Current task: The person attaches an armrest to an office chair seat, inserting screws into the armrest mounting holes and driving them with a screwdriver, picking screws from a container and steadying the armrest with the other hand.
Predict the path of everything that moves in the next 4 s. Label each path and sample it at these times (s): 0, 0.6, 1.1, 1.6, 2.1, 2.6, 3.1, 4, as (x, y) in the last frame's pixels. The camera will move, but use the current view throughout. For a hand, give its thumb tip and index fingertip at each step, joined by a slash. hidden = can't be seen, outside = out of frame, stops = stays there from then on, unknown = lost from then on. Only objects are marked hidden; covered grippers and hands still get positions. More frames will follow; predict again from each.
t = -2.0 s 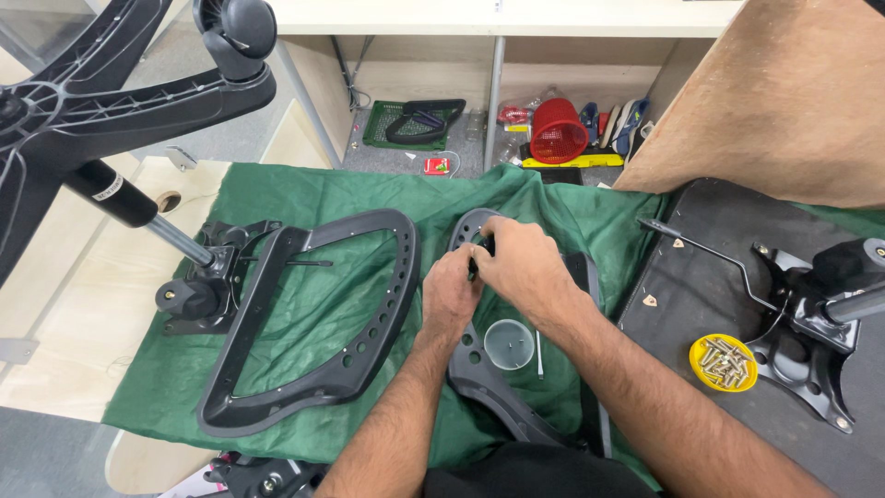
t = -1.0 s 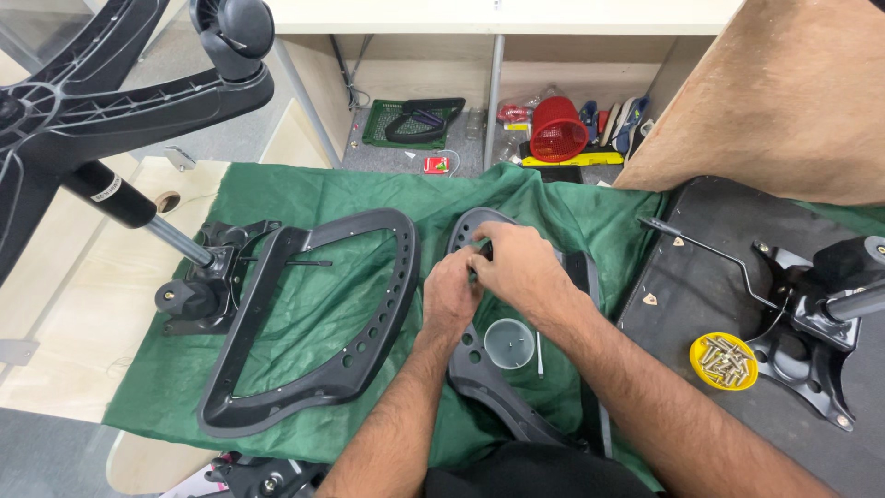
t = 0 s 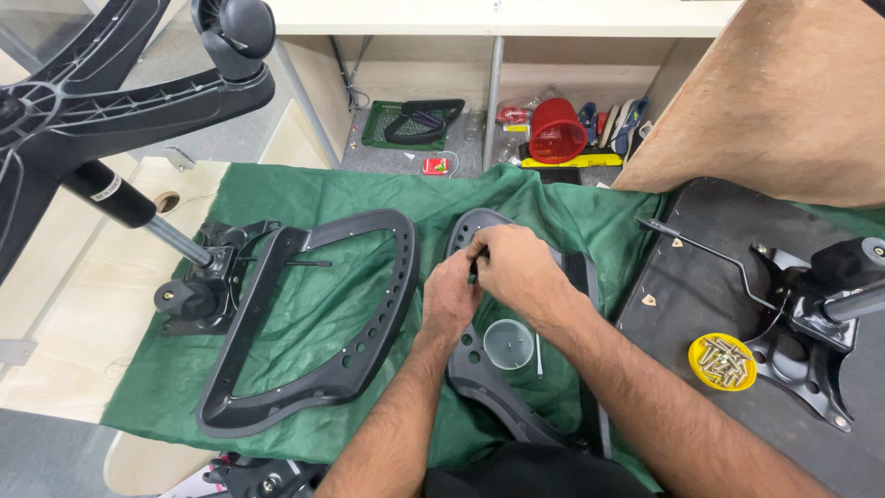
left hand: (477, 278)/(478, 252) (475, 279)/(473, 256) (477, 276)/(473, 258) (479, 276)/(476, 261) (477, 281)/(476, 252) (481, 277)/(476, 256) (485, 275)/(476, 256) (471, 280)/(486, 288)
right hand: (481, 259)/(473, 251) (476, 263)/(483, 250) (472, 260)/(480, 249) (474, 260)/(478, 244) (477, 265)/(473, 254) (485, 266)/(476, 255) (488, 261)/(481, 252) (497, 266)/(489, 261)

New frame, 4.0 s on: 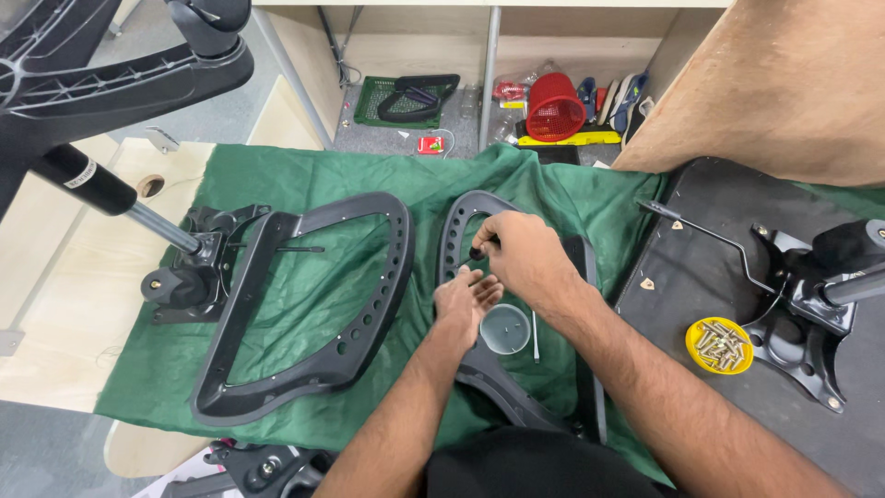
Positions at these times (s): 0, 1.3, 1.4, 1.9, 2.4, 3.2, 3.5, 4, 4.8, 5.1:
left hand: (466, 263)/(481, 271) (472, 259)/(484, 255) (469, 256)/(485, 261) (468, 257)/(478, 254) stops
right hand: (492, 249)/(483, 244) (500, 249)/(509, 247) (499, 254)/(493, 238) (482, 251)/(500, 234) (487, 259)/(477, 235) (479, 259)/(482, 235) (485, 242)/(487, 229) (476, 247)/(476, 236) (478, 254)/(488, 237) (486, 262)/(486, 247)

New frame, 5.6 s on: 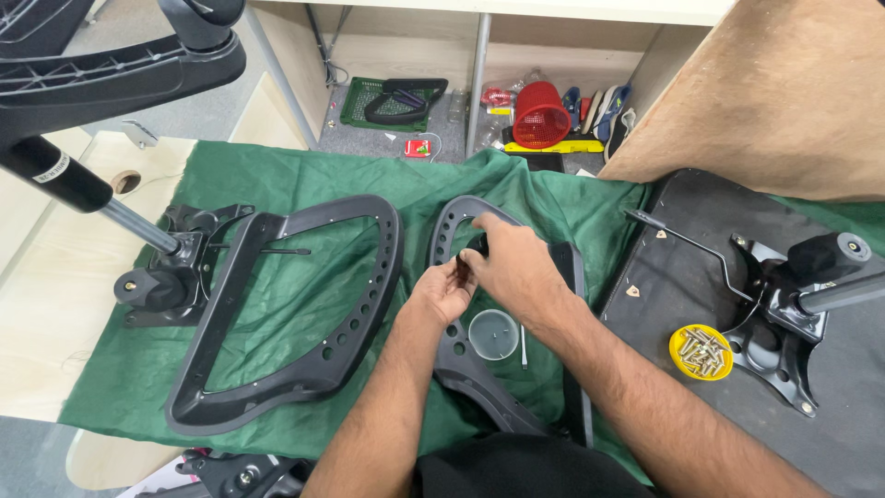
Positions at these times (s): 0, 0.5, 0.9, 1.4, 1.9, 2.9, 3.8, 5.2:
left hand: (453, 259)/(465, 258) (462, 240)/(475, 251) (459, 249)/(468, 254) (458, 249)/(469, 254) (466, 243)/(475, 248) (460, 249)/(469, 255) stops
right hand: (474, 258)/(482, 230) (478, 265)/(463, 251) (474, 256)/(480, 237) (472, 254)/(476, 231) (478, 265)/(464, 251) (477, 248)/(490, 237) (477, 270)/(463, 254) (476, 254)/(486, 236)

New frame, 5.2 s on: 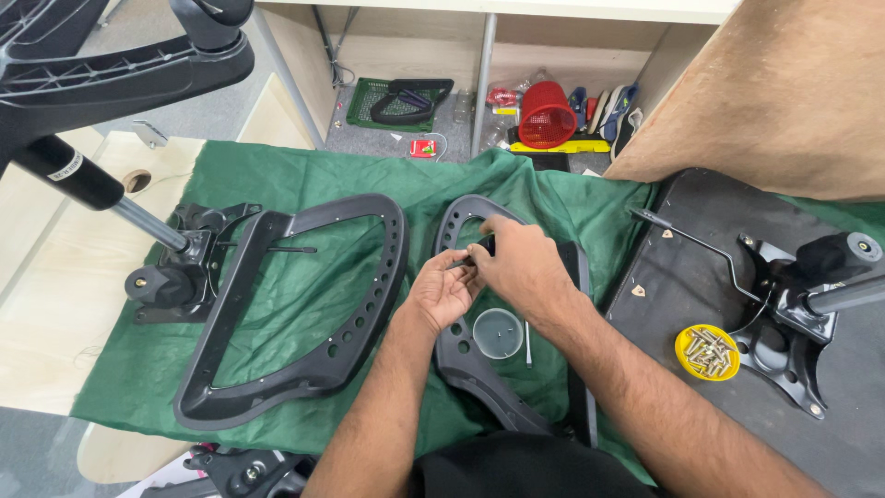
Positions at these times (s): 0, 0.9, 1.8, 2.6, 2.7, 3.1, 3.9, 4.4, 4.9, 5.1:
black-handled screwdriver: (481, 249) (476, 253) (482, 248) (490, 254) (492, 249) (503, 253) (497, 277) (481, 266) stops
left hand: (463, 250)/(476, 253) (462, 244)/(479, 256) (464, 251)/(475, 253) (469, 252)/(494, 260) (471, 250)/(487, 255) (457, 271)/(469, 274) (463, 292)/(423, 269) (462, 292)/(423, 267) (464, 297)/(429, 266) (462, 295)/(429, 262)
right hand: (479, 253)/(490, 235) (481, 260)/(471, 251) (479, 251)/(493, 240) (498, 261)/(484, 245) (489, 255)/(490, 233) (506, 249)/(509, 235) (504, 296)/(510, 272) (486, 280)/(490, 262) (454, 277)/(451, 278) (457, 276)/(453, 276)

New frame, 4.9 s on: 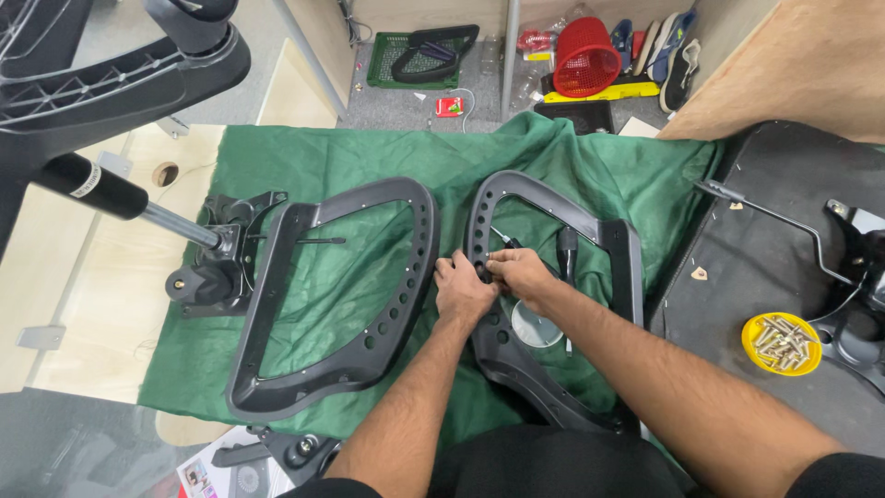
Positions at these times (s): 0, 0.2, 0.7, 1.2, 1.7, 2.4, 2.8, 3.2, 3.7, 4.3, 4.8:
left hand: (498, 286)/(459, 254) (496, 285)/(459, 250) (493, 280)/(459, 250) (494, 281)/(455, 246) (495, 281)/(458, 245) (495, 282)/(457, 246) (494, 287)/(455, 249) (491, 306)/(447, 274) (505, 323)/(458, 295) (504, 324)/(457, 277) (498, 295)/(454, 265)
right hand: (487, 264)/(483, 265) (489, 262)/(485, 263) (488, 261)/(484, 254) (486, 261)/(484, 250) (496, 265)/(483, 246) (490, 252)/(492, 251) (500, 254)/(502, 253) (545, 314)/(549, 308) (562, 321)/(557, 314) (560, 329)/(573, 324) (562, 315)/(576, 319)

